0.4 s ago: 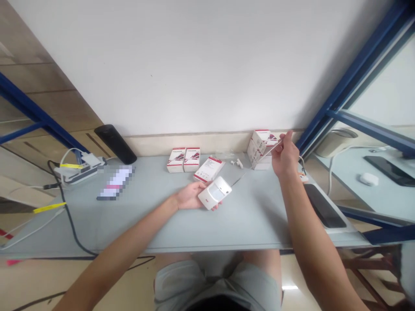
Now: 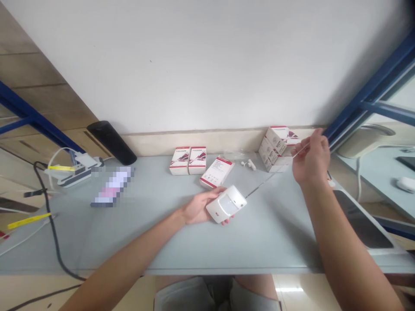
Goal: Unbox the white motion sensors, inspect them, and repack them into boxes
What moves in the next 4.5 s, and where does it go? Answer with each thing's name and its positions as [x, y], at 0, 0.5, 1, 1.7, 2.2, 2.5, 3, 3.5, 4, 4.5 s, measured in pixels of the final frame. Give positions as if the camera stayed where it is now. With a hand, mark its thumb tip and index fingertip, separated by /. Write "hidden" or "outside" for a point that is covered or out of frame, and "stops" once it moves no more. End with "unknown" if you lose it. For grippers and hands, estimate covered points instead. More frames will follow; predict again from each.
white motion sensor: [226, 205] [220, 201] [216, 199] [210, 185] [207, 181] [208, 183] [210, 186] [210, 187] [210, 186] [209, 183]
clear plastic bag: [232, 157] [232, 157] [232, 157] [233, 157] [232, 164] [237, 159] [236, 159] [223, 160] [225, 159] [223, 156]
left hand: [219, 195]/[230, 193] [212, 194]/[227, 191] [209, 190]/[225, 188] [202, 180]/[218, 177] [200, 177]/[214, 174] [201, 178]/[216, 175] [203, 180]/[219, 177] [204, 182]/[214, 167] [205, 181]/[216, 170] [203, 180]/[209, 164]
right hand: [321, 126]/[315, 145] [263, 149]/[270, 163] [228, 175]/[236, 184] [237, 164]/[232, 159] [239, 169]/[227, 169] [244, 166]/[235, 173] [244, 167]/[236, 170] [232, 177]/[223, 172] [229, 177]/[223, 174] [226, 180]/[218, 176]

